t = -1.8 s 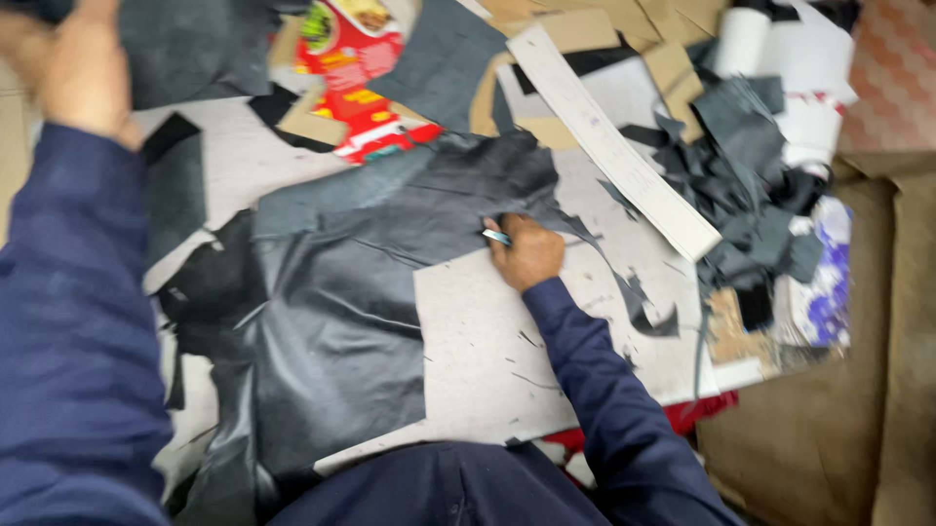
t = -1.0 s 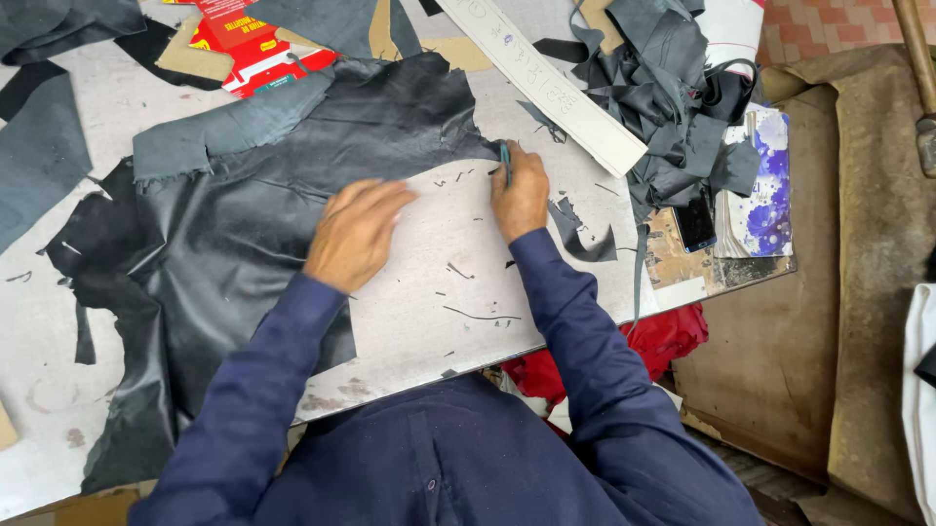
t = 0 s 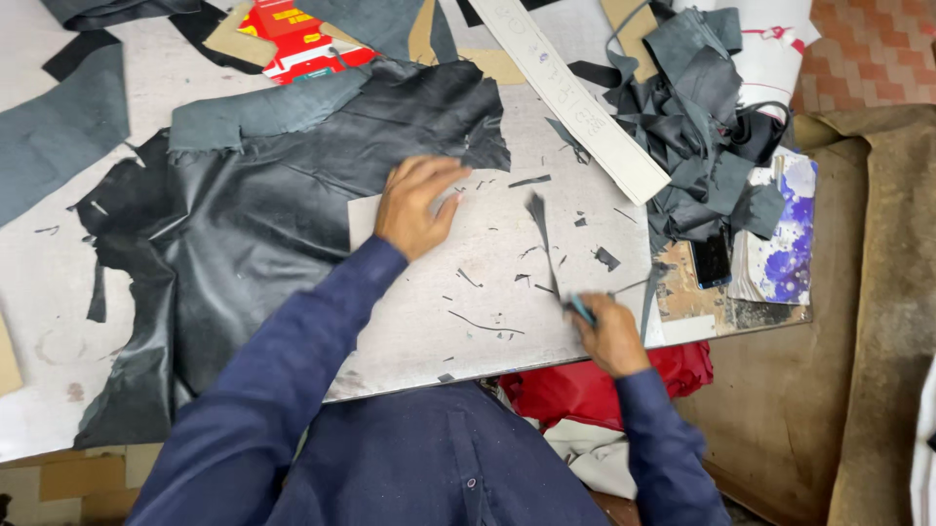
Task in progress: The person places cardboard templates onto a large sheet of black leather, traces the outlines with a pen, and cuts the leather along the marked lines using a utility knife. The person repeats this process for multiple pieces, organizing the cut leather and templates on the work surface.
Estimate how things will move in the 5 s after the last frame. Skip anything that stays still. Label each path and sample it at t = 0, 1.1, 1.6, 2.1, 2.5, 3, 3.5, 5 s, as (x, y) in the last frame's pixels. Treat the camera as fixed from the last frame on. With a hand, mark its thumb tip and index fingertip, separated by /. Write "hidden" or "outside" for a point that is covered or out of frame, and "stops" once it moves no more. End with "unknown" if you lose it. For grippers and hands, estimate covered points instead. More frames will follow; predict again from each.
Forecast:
large black leather sheet: (271, 219) (242, 254) (341, 235) (328, 176) (414, 249) (398, 268) (349, 300) (358, 242)
teal utility knife: (581, 308) (586, 205) stops
left hand: (457, 197)/(466, 172) (52, 383)/(52, 356) (119, 387)/(122, 388) outside (207, 210)/(184, 174) (198, 285)/(181, 264) (126, 356)/(147, 337) (280, 328)/(259, 307)
right hand: (578, 317)/(577, 307) (481, 99)/(488, 106) (580, 225)/(578, 227) (730, 206)/(720, 199) (687, 360)/(687, 354) (522, 191)/(536, 155) (525, 235)/(536, 225) (550, 302)/(577, 278)

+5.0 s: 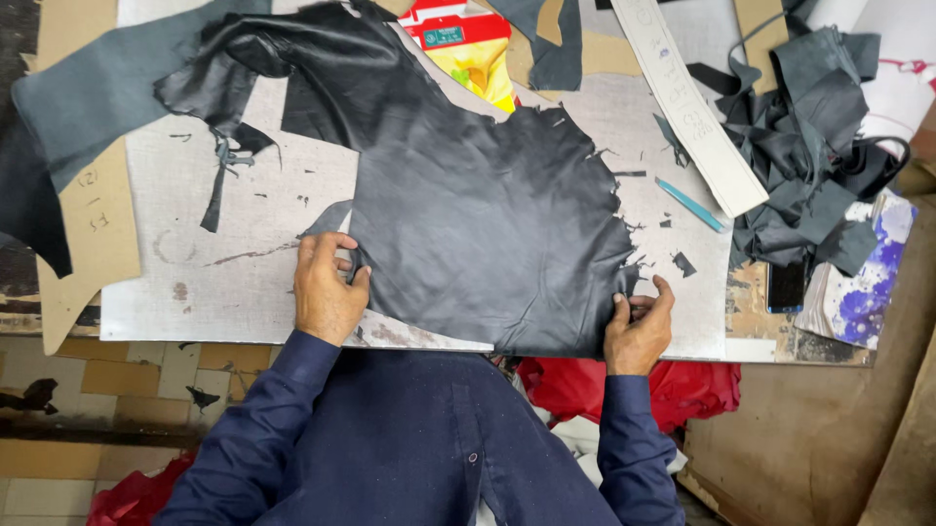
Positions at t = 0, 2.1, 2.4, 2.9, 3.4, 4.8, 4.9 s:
large black leather sheet: (461, 205) (455, 151) stops
bat-shaped template, red print and white back: (461, 44) (461, 44) (461, 44) (461, 44) (461, 44) outside outside
grey leather panel stacked with templates: (524, 15) (524, 15) (524, 15) (524, 15) (524, 15) outside outside
left hand: (366, 272)/(354, 249) (432, 160)/(407, 87) (487, 344)/(516, 255) (480, 280)/(485, 176) (395, 210)/(331, 132) outside outside
right hand: (620, 299)/(654, 281) (484, 230)/(550, 196) (597, 242)/(661, 231) (606, 238)/(664, 226) (575, 183)/(636, 156) outside (540, 12)/outside

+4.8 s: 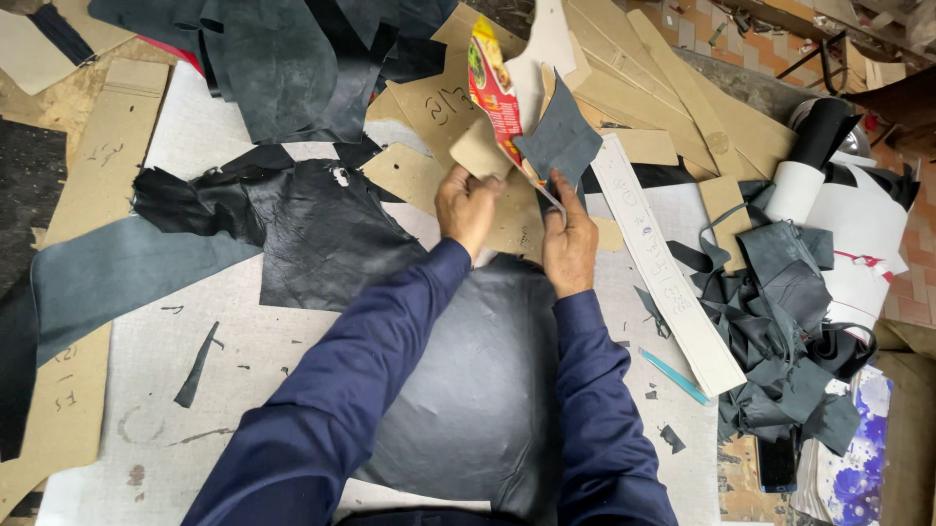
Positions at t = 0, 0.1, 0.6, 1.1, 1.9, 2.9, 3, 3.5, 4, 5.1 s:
bat-shaped template, red print and white back: (497, 95) (513, 115) (572, 119) (583, 118) (476, 169) (516, 245) stops
rectangular cardboard template: (446, 110) (446, 110) (471, 140) (524, 102) (275, 167) (444, 388) (454, 365) (453, 322) (449, 317) (512, 343)
grey leather panel stacked with templates: (559, 142) (567, 137) (598, 141) (607, 149) (551, 160) (549, 225) stops
left hand: (498, 173)/(495, 166) (518, 200)/(517, 195) (492, 175)/(432, 143) (504, 135)/(491, 96) (315, 230)/(276, 203) (364, 417)/(351, 376) (368, 400)/(353, 357) (372, 377)/(360, 343) (362, 372)/(349, 330) (343, 360)/(348, 345)
right hand: (549, 210)/(556, 171) (531, 220)/(552, 169) (577, 201)/(587, 172) (590, 204)/(591, 196) (491, 267)/(522, 198) (537, 409)/(537, 386) (543, 389)/(548, 365) (525, 350)/(537, 329) (500, 373)/(537, 321) (586, 430)/(585, 418)

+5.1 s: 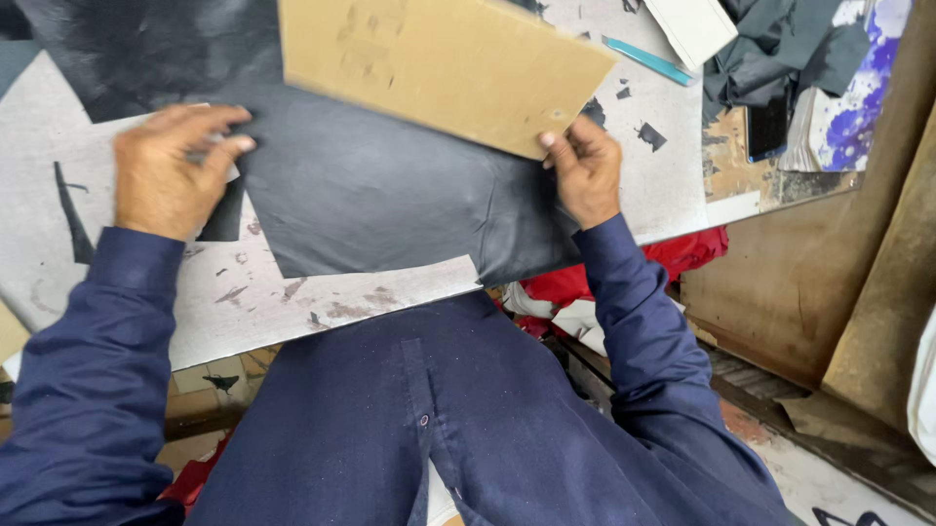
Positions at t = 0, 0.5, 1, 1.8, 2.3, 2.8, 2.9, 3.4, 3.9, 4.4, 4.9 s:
large black leather sheet: (373, 183) (393, 134) (377, 119) (199, 198) (249, 220) (273, 207) (273, 211) (294, 212) (265, 204) (235, 145) (235, 145)
rectangular cardboard template: (439, 61) outside stops
left hand: (236, 142)/(229, 119) (159, 3)/outside outside unknown
right hand: (548, 133)/(545, 121) (586, 218)/(611, 205) (586, 213)/(599, 211) (531, 36)/(539, 26) (492, 131)/(518, 99) (534, 120)/(556, 123) (537, 118)/(553, 122) (564, 99)/(582, 90) (280, 241)/(315, 137) (358, 190)/(384, 90) outside

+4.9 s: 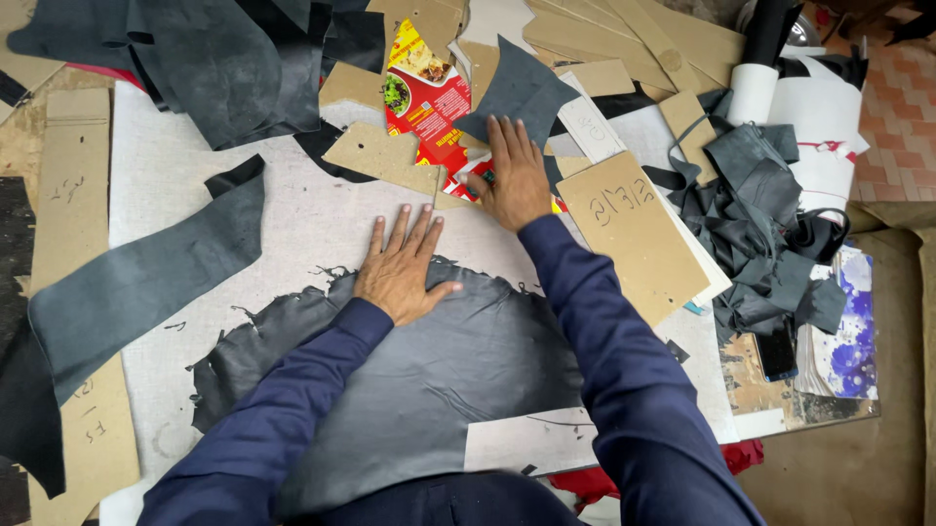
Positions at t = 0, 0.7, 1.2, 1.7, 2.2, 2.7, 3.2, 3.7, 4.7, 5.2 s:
bat-shaped template, red print and white back: (436, 114) (444, 117) (449, 116) (443, 119) (356, 385) (408, 386) stops
rectangular cardboard template: (635, 237) (635, 237) (635, 237) (635, 237) (635, 237) (617, 225) (585, 288) (577, 257) stops
grey leather panel stacked with templates: (516, 96) (533, 121) (533, 121) (533, 121) (533, 121) (533, 121) (533, 121) (537, 115) (492, 101) (343, 145)
long dark leather band: hidden hidden hidden hidden (538, 193) (538, 193) (538, 193) (538, 193) (538, 193) (516, 123)
left hand: (458, 287)/(435, 218) (410, 226)/(381, 188) (392, 305)/(376, 275) (362, 334)/(347, 304) (285, 415)/(275, 359) (250, 375)/(163, 377) (428, 172)/(398, 120) (489, 157)/(429, 88) (480, 99)/(460, 71) (321, 140)/(320, 107)
right hand: (458, 180)/(496, 118) (456, 223)/(475, 143) (468, 192)/(461, 165) (483, 185)/(472, 168) (457, 348)/(455, 324) (597, 266)/(666, 199) (591, 271)/(598, 227) (531, 186)/(558, 139) (501, 173)/(516, 131) (526, 140)/(560, 109)

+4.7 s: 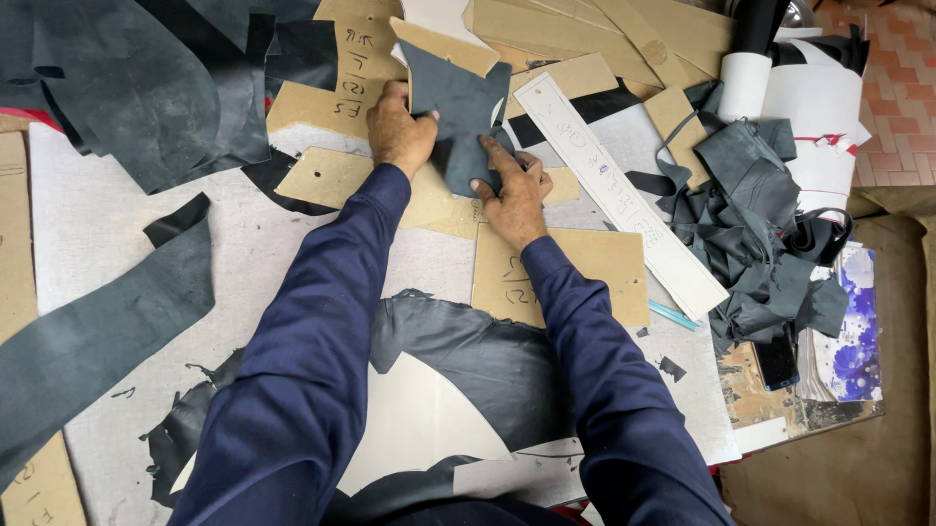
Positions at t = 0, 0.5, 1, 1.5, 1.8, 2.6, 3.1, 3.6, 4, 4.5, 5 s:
grey leather panel stacked with templates: (456, 114) (287, 183) (274, 378) (281, 367) stops
long dark leather band: (505, 146) (484, 137) (520, 109) (579, 63) (520, 212) (463, 356) (448, 347) (439, 360) (430, 360) (430, 361) (438, 347)
left hand: (443, 112)/(419, 82) (262, 179)/(258, 141) (248, 369)/(247, 333) (253, 363)/(241, 337) (336, 395)/(223, 324) (402, 463)/(396, 421) (330, 403)/(320, 410) (319, 406)/(313, 404) (312, 407)/(305, 401) (327, 411)/(303, 400) (294, 421)/(251, 415)
right hand: (474, 188)/(486, 143) (498, 153)/(532, 116) unknown

